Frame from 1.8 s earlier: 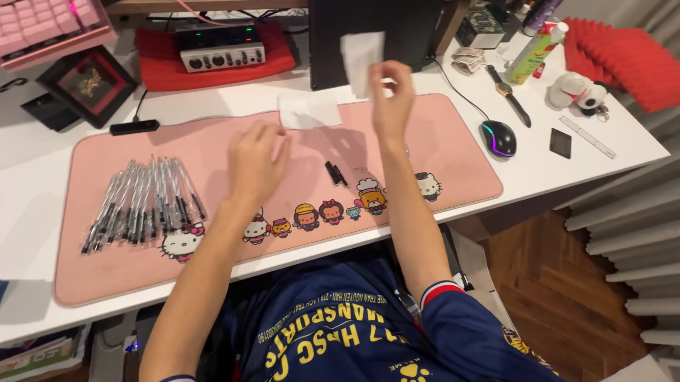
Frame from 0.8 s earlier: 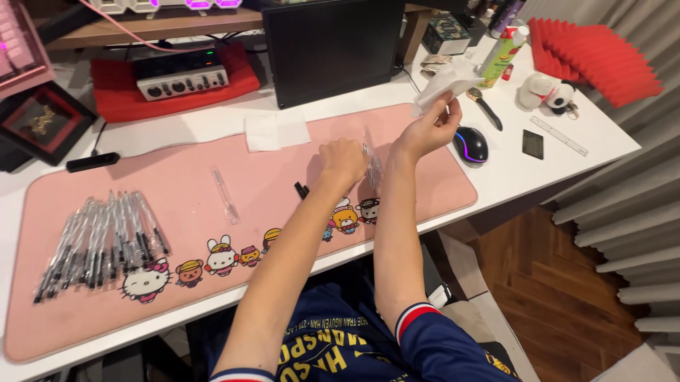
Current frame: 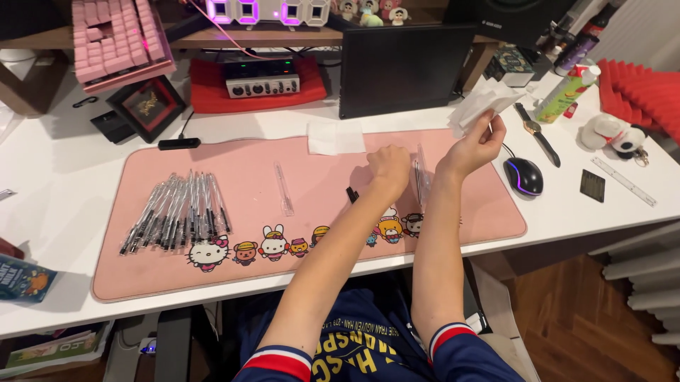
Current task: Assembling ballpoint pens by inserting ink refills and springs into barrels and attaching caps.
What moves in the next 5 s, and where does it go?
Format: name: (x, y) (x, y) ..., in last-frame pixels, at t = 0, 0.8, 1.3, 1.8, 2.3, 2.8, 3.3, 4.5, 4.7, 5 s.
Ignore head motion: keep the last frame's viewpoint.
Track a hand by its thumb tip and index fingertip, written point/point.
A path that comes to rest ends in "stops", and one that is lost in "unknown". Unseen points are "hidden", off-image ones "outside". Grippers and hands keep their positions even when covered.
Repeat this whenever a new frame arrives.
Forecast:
white tissue: (483, 102) (349, 145) (330, 124) (317, 123) (354, 118) (307, 134) (290, 180) (300, 140) (294, 141) (308, 141)
thin ink refill: (415, 180) (361, 106) (363, 109) (353, 119) (338, 145) (342, 123) (309, 137) hidden hidden hidden
left hand: (399, 164)/(399, 167) (360, 112)/(357, 118) (339, 140)/(336, 144) (325, 155)/(331, 148) (325, 153)/(326, 159) (326, 155)/(326, 159) (300, 131)/(309, 131) (307, 138)/(311, 139) (329, 152)/(329, 158) (328, 158)/(330, 163)
right hand: (491, 110)/(495, 111) (359, 135)/(354, 128) (354, 121)/(350, 122) (343, 129)/(343, 127) (380, 115)/(377, 112) (333, 135)/(329, 130) (313, 159)/(315, 162) (337, 133)/(333, 128) (332, 139)/(327, 134) (341, 131)/(336, 129)

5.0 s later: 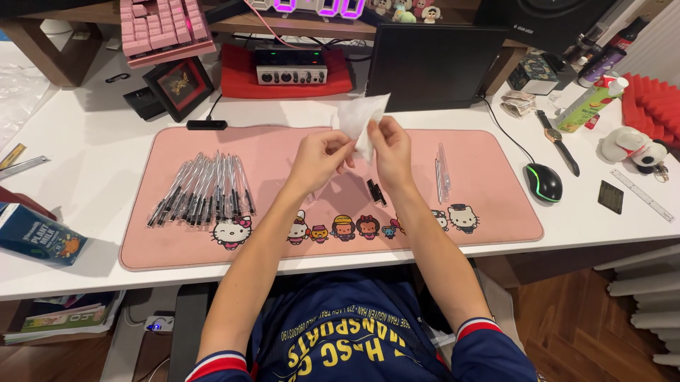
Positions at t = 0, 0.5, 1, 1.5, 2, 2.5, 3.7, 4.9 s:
white tissue: (361, 118) (374, 104) (362, 133) stops
thin ink refill: hidden (332, 115) (320, 109) (331, 129) (364, 109) (382, 101) (384, 107) (358, 137)
clear pen barrel: (311, 196) (311, 196) (311, 196) (311, 196) (306, 185) (319, 122) (324, 112) (348, 150)
left hand: (356, 146)/(358, 151) (329, 120)/(335, 129) (325, 116)/(334, 119) (328, 118)/(336, 128) (299, 162)/(292, 166) (307, 116)/(315, 124) (312, 112)/(317, 115) (357, 157)/(355, 147)
right hand: (369, 121)/(365, 120) (368, 115)/(371, 111) (322, 144)/(334, 127) (334, 140)/(329, 132) (371, 118)/(366, 113) (405, 105)/(395, 100) (408, 103)/(397, 103) (369, 119)/(367, 114)

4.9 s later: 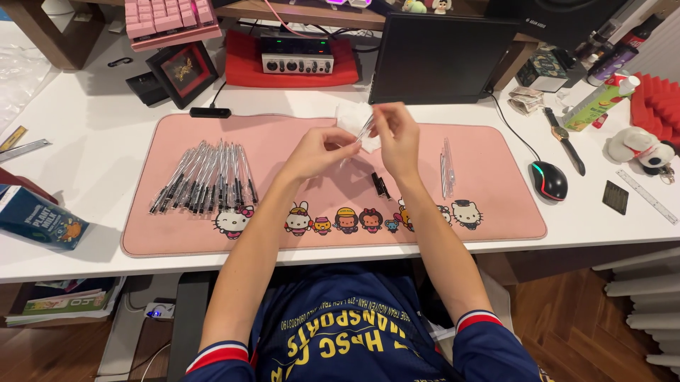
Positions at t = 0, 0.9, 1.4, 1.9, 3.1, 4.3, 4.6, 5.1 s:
white tissue: (356, 121) (356, 121) (356, 121) (356, 121) (360, 125) (344, 105) (345, 108) (357, 108)
clear pen barrel: (355, 141) (314, 168) (313, 169) (317, 185) stops
small black pen part: hidden (380, 183) (385, 185) (373, 119) (339, 102) hidden hidden hidden
left hand: (362, 149)/(361, 139) (319, 160)/(311, 151) (330, 143)/(313, 144) (364, 135)/(365, 144) (338, 117)/(338, 120) (347, 139)/(349, 134) stops
right hand: (376, 111)/(373, 106) (388, 193)/(395, 194) (392, 199)/(399, 202) (366, 134)/(371, 131) (362, 134)/(367, 125) (350, 115)/(349, 118) (355, 113)/(351, 118) (362, 110)/(355, 116)

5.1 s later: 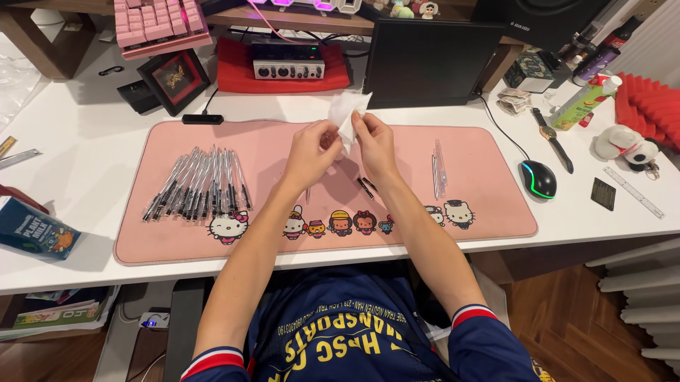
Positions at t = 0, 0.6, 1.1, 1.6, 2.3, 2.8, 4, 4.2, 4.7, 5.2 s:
white tissue: (348, 112) (338, 119) (343, 139) (342, 148) (339, 138) (339, 140) (342, 137) stops
left hand: (339, 141)/(339, 139) (334, 139)/(335, 141) (333, 128)/(338, 122) (340, 129)/(341, 123) (329, 115)/(329, 109) (324, 115)/(321, 109) (338, 127)/(330, 123) (338, 127)/(333, 122) (340, 126)/(335, 126) (338, 121)/(334, 125)
right hand: (353, 115)/(347, 120) (341, 127)/(341, 127) (340, 130)/(344, 142) (341, 140)/(341, 148) (336, 131)/(333, 137) (336, 135)/(331, 142) (349, 127)/(340, 139) (348, 126)/(337, 137) (359, 120)/(349, 141) (360, 124)/(345, 134)

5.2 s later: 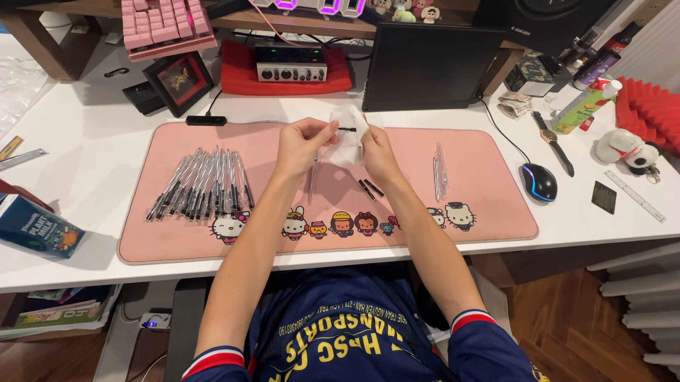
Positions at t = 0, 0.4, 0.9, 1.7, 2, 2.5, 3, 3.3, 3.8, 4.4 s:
white tissue: (347, 138) (369, 110) (352, 130) stops
clear pen barrel: (311, 180) (311, 180) (311, 180) (311, 180) (311, 180) (316, 142) (335, 132) (339, 142) stops
small black pen part: (346, 129) (340, 126) (336, 125) (335, 130) (359, 107) (362, 108) (372, 121) stops
left hand: (340, 122)/(337, 127) (334, 122)/(329, 124) (329, 119)/(325, 122) (332, 121)/(326, 121) (332, 141)/(306, 159) (321, 148)/(315, 149) (336, 129)/(335, 153) (340, 136)/(332, 160) stops
right hand: (362, 126)/(347, 136) (375, 113)/(370, 131) (356, 122)/(364, 104) (341, 134)/(341, 126) (373, 113)/(373, 108) (377, 111)/(377, 104) (384, 107)/(384, 102) (390, 106)/(390, 101) (387, 106)/(387, 102) (387, 107)/(387, 107)

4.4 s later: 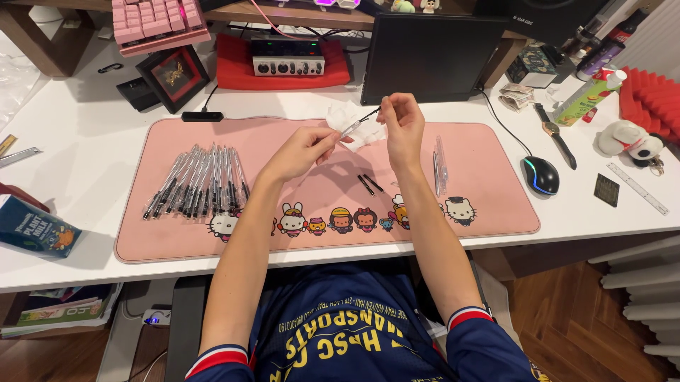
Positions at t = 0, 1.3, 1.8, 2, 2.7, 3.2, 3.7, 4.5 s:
small black pen part: (371, 114) (373, 118) (373, 118) (372, 119) (359, 123) (353, 125) (347, 119) (362, 103)
left hand: (341, 135)/(330, 158) (343, 138)/(350, 155) (345, 137)/(344, 161) (345, 139)/(347, 160) (344, 136)/(350, 154) (342, 133)/(351, 146) (340, 127)/(348, 138) (349, 143)/(357, 147)
right hand: (385, 100)/(385, 101) (390, 97)/(388, 105) (388, 98)/(388, 106) (386, 99)/(386, 107) (368, 108)/(367, 116) (363, 110)/(360, 116) (354, 116)/(350, 107) (353, 117)/(366, 88)

